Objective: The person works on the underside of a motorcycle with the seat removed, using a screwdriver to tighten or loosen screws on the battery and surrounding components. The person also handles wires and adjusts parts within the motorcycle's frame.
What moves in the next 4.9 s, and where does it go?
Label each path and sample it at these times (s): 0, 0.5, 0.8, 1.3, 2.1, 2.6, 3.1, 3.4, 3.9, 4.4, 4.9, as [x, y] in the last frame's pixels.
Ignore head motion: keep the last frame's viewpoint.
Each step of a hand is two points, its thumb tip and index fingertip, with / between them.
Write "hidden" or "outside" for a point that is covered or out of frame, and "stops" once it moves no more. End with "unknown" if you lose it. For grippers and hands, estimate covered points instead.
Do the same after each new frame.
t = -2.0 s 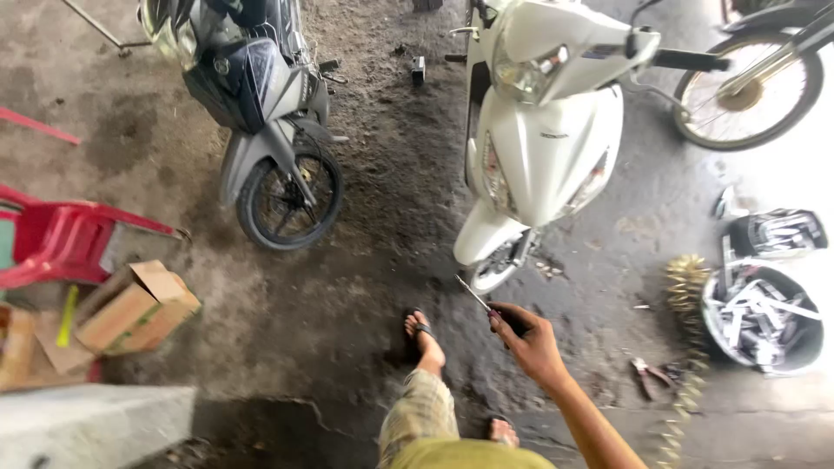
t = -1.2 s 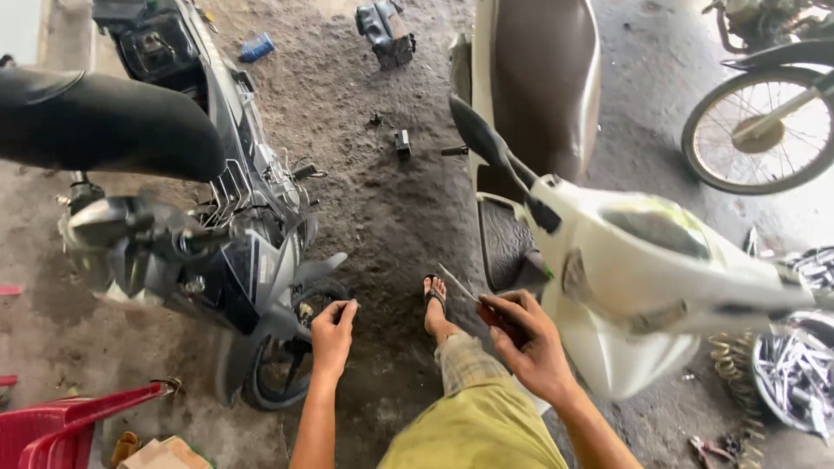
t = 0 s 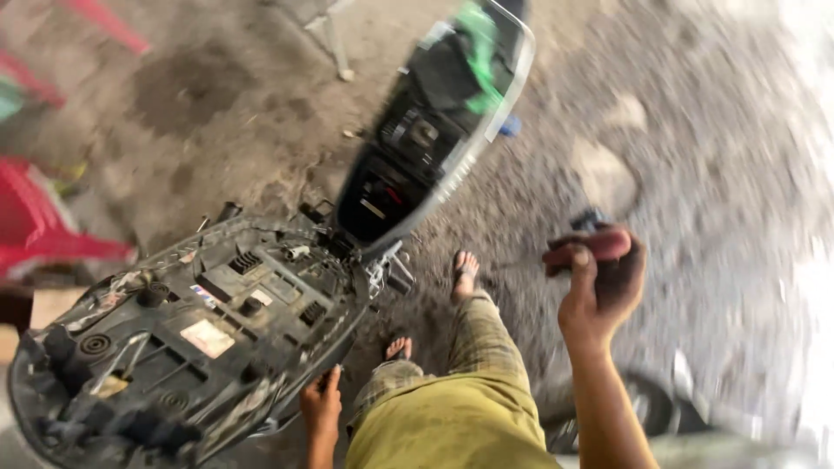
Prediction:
red-handled screwdriver: [573, 251] [501, 89] [415, 108] [337, 191] [338, 207] [339, 211] stops
left hand: [336, 370]/[338, 373] [396, 305]/[399, 306] [413, 248]/[411, 249] [379, 191]/[381, 200] [381, 201]/[380, 202] stops
right hand: [584, 247]/[603, 234] [504, 89]/[494, 71] [418, 113]/[412, 101] [341, 193]/[329, 182] [343, 210]/[330, 203] [345, 215]/[330, 208] [347, 215]/[331, 208] [347, 216]/[332, 209] [347, 218]/[333, 211] stops

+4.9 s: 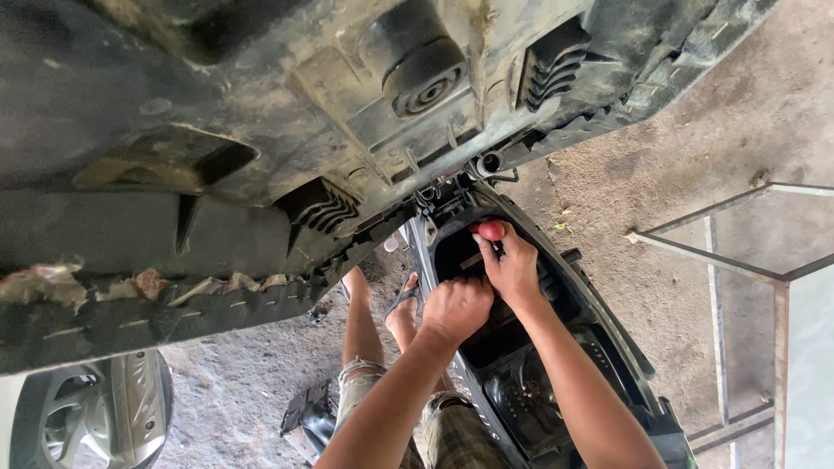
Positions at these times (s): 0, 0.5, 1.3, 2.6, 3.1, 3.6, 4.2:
red-handled screwdriver: [487, 229] [486, 229] [488, 230] [567, 326] [537, 396] [550, 384] [622, 378]
left hand: [479, 297]/[474, 299] [477, 297]/[473, 298] [475, 297]/[471, 301] [506, 289]/[502, 267] [482, 367]/[482, 352] [510, 287]/[491, 266] [481, 261]/[471, 247]
right hand: [478, 235]/[489, 229] [476, 235]/[489, 228] [477, 236]/[489, 228] [567, 333]/[579, 316] [541, 371]/[524, 366] [541, 365]/[532, 369] [637, 348]/[619, 368]

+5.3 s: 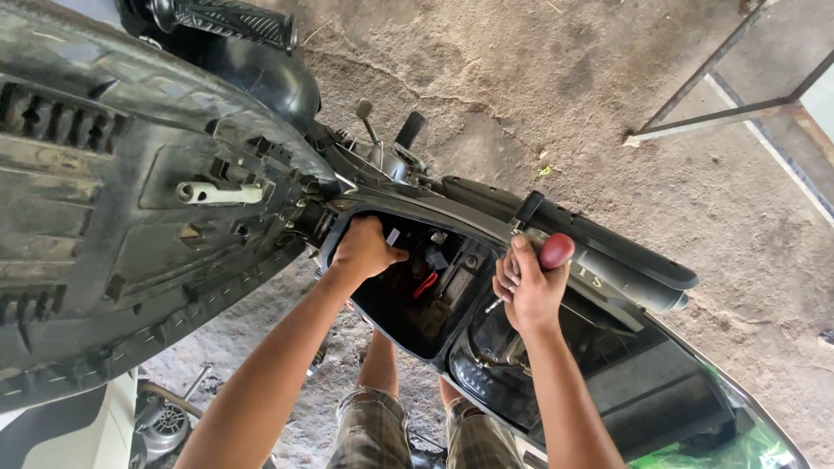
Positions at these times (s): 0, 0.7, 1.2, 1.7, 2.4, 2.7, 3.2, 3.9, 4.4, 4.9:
red-handled screwdriver: [534, 271] [535, 273] [614, 417] [652, 435] outside [576, 429] [625, 458] outside [470, 411] [455, 392]
left hand: [406, 259]/[379, 229] [382, 255]/[388, 275] [505, 361]/[528, 353] [574, 408]/[575, 400] [512, 343]/[565, 373] [506, 358]/[554, 375] [507, 394]/[517, 370] [462, 378]/[477, 356] [392, 341]/[406, 329] [388, 326]/[403, 315]
right hand: [516, 237]/[516, 261] [529, 243]/[528, 272] [593, 412]/[592, 410] [643, 439]/[658, 422] [618, 440]/[630, 436] [563, 417]/[584, 397] [604, 438]/[626, 441] outside/[562, 452] [473, 435]/[479, 430] [459, 403]/[459, 376]

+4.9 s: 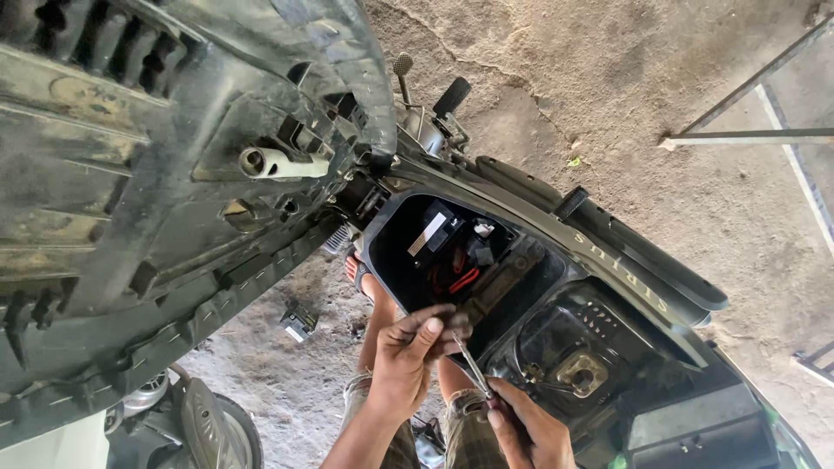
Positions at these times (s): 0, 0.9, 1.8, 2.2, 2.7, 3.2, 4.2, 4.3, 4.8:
red-handled screwdriver: [493, 397] [484, 386] [458, 340] [464, 330] [470, 326] [485, 323] [494, 330] [488, 328] [470, 316]
left hand: [435, 323]/[448, 310] [448, 319]/[457, 309] [432, 308]/[426, 283] [463, 324]/[430, 286] [460, 286]/[452, 281] [459, 292]/[433, 270] [445, 310]/[437, 273] [444, 313]/[431, 274] [448, 306]/[421, 268]
right hand: [497, 411]/[497, 380] [479, 399]/[481, 357] [443, 314]/[444, 276] [453, 312]/[441, 267] [453, 299]/[446, 268] [469, 294]/[454, 270] [469, 302]/[452, 268] [466, 305]/[443, 268] [463, 304]/[432, 264]

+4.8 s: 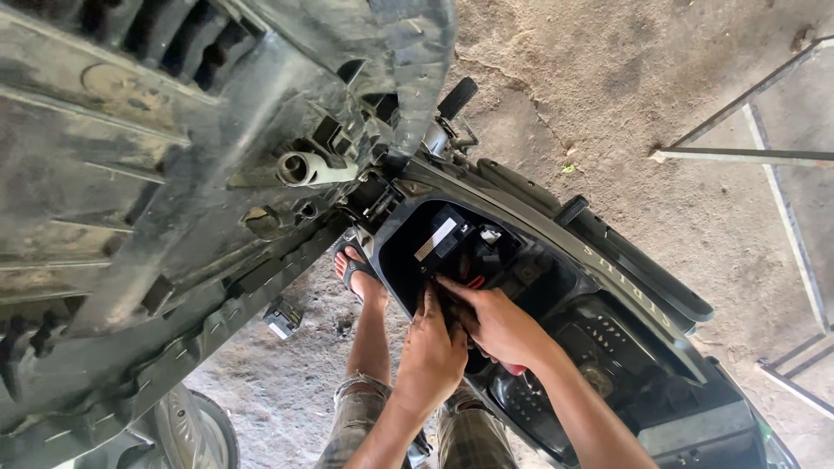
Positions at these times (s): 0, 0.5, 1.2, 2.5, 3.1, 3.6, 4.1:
red-handled screwdriver: [477, 331] [475, 331] [468, 326] [494, 341] [480, 332] [478, 329] [470, 326]
left hand: [456, 322]/[428, 280] [457, 323]/[424, 281] [494, 381]/[458, 336] [462, 334]/[450, 335] [442, 295]/[422, 272] [435, 289]/[420, 278] [434, 287]/[422, 280]
right hand: [470, 319]/[439, 276] [456, 308]/[436, 279] [443, 301]/[441, 286] [502, 378]/[521, 349] [488, 362]/[502, 341] [485, 356]/[496, 331] [470, 349]/[481, 337]

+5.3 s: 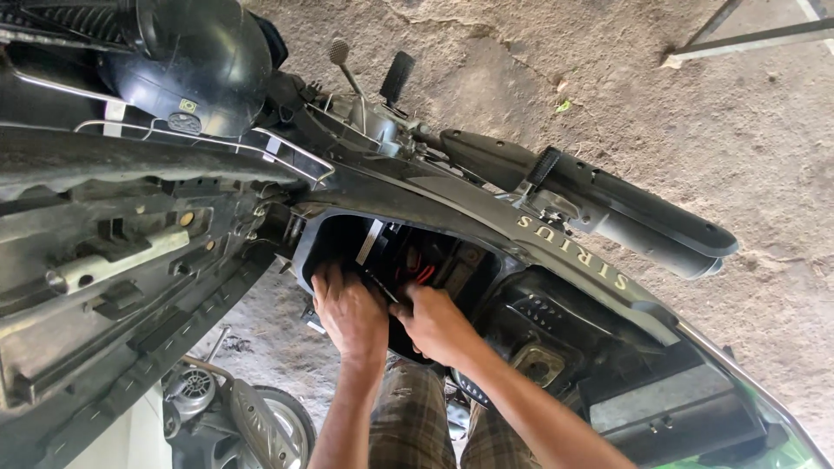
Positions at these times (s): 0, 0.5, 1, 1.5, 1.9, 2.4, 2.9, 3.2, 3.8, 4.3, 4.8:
right hand: [395, 312]/[403, 316] [398, 304]/[395, 308] [393, 295]/[400, 293] [395, 296]/[412, 269] [419, 353]/[427, 322] [404, 338]/[419, 327] [408, 328]/[424, 328] [408, 332]/[428, 318] [412, 312]/[426, 320] [407, 325]/[427, 312] [411, 317]/[424, 319]

